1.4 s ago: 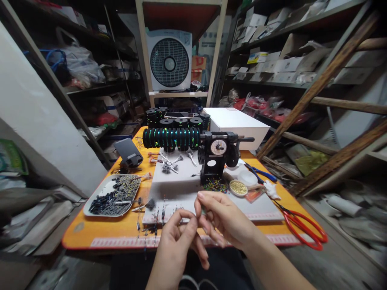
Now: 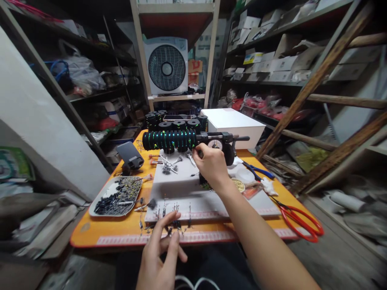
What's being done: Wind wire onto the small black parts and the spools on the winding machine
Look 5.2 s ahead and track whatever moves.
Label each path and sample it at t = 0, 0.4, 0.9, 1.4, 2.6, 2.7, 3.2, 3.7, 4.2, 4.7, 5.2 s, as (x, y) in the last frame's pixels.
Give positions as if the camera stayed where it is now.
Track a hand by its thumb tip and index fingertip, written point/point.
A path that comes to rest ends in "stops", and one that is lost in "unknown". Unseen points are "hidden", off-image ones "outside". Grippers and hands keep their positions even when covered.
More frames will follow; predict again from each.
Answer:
thin wire with small black parts: (189, 222) (190, 220) (202, 214) (201, 256) (202, 211) (198, 205) (201, 220) (201, 244) (200, 249) stops
left hand: (176, 229)/(173, 214) (179, 216)/(181, 204) (204, 216)/(216, 236) (200, 244)/(210, 271) (198, 210)/(210, 206) (201, 205)/(210, 210) (200, 217)/(210, 238) (199, 239)/(210, 263) (202, 249)/(212, 271) unknown
right hand: (195, 151)/(194, 153) (195, 160)/(197, 167) (199, 188)/(192, 201) (203, 193)/(207, 214) (201, 197)/(188, 206) (199, 198)/(187, 200) (203, 179)/(210, 198) (204, 177)/(213, 195) stops

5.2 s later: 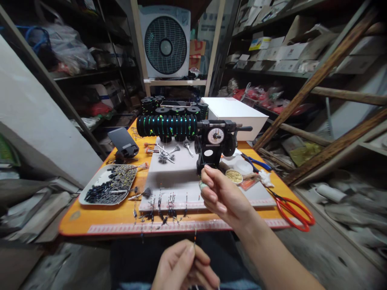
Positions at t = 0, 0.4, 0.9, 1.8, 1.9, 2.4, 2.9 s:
thin wire with small black parts: (195, 238) (201, 217) (202, 202) (202, 236) (198, 231) (192, 233) (194, 234)
right hand: (205, 166)/(210, 184) (200, 174)/(191, 182) (206, 166)/(209, 182) (202, 171)/(200, 184) (199, 189)/(195, 199) (192, 220)/(193, 225) (195, 219)/(196, 226)

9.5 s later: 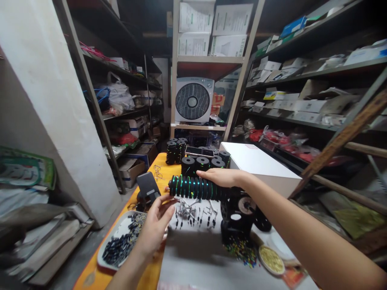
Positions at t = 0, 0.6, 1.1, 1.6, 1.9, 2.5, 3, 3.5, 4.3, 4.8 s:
left hand: (177, 203)/(175, 197) (190, 182)/(196, 175) (195, 168)/(197, 177) (199, 175)/(197, 176) (199, 175)/(197, 175) (197, 172)/(195, 171) stops
right hand: (195, 172)/(202, 188) (194, 171)/(202, 184) (216, 169)/(210, 169) (207, 212)/(202, 211) (213, 220)/(206, 215) (186, 203)/(183, 201) (183, 209)/(180, 212) (212, 196)/(207, 195) (205, 198)/(205, 204) (217, 190)/(212, 188)

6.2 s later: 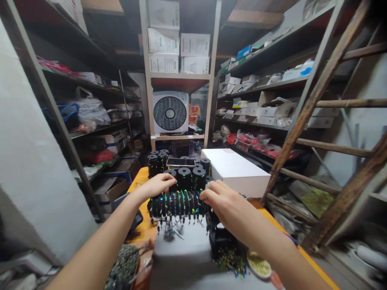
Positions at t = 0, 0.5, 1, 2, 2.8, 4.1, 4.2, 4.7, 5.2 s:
row of black spools on a spindle: (178, 203) (177, 203) (177, 203) (177, 203) (177, 205) (185, 202) stops
left hand: (178, 183)/(176, 183) (177, 180)/(176, 181) (176, 181)/(176, 182) (176, 182)/(175, 182) (174, 173)/(172, 177) (177, 217)/(177, 193) (177, 217)/(178, 192) (176, 219)/(177, 193) (178, 220)/(178, 192)
right hand: (213, 198)/(205, 205) (205, 198)/(205, 205) (208, 197)/(208, 207) (207, 201)/(209, 206) (201, 192)/(194, 192) (234, 273)/(229, 277) (225, 267)/(218, 266) (221, 267)/(214, 269) (219, 274)/(213, 276)

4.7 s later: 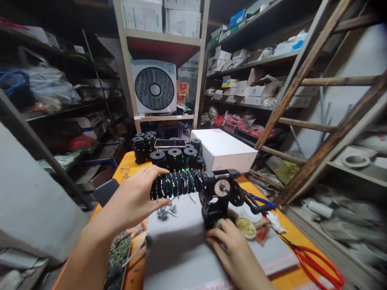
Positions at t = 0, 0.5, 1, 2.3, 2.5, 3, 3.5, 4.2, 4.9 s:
row of black spools on a spindle: (177, 184) (177, 183) (176, 183) (165, 186) (165, 187) (164, 186) (162, 187) (162, 187) (175, 184)
right hand: (213, 237)/(207, 239) (212, 243)/(206, 246) (207, 244)/(201, 249) (175, 179)/(170, 180) (174, 179)/(170, 180) (171, 185)/(168, 189) (168, 190)/(167, 192) (173, 194)/(164, 192) (217, 238)/(212, 243)

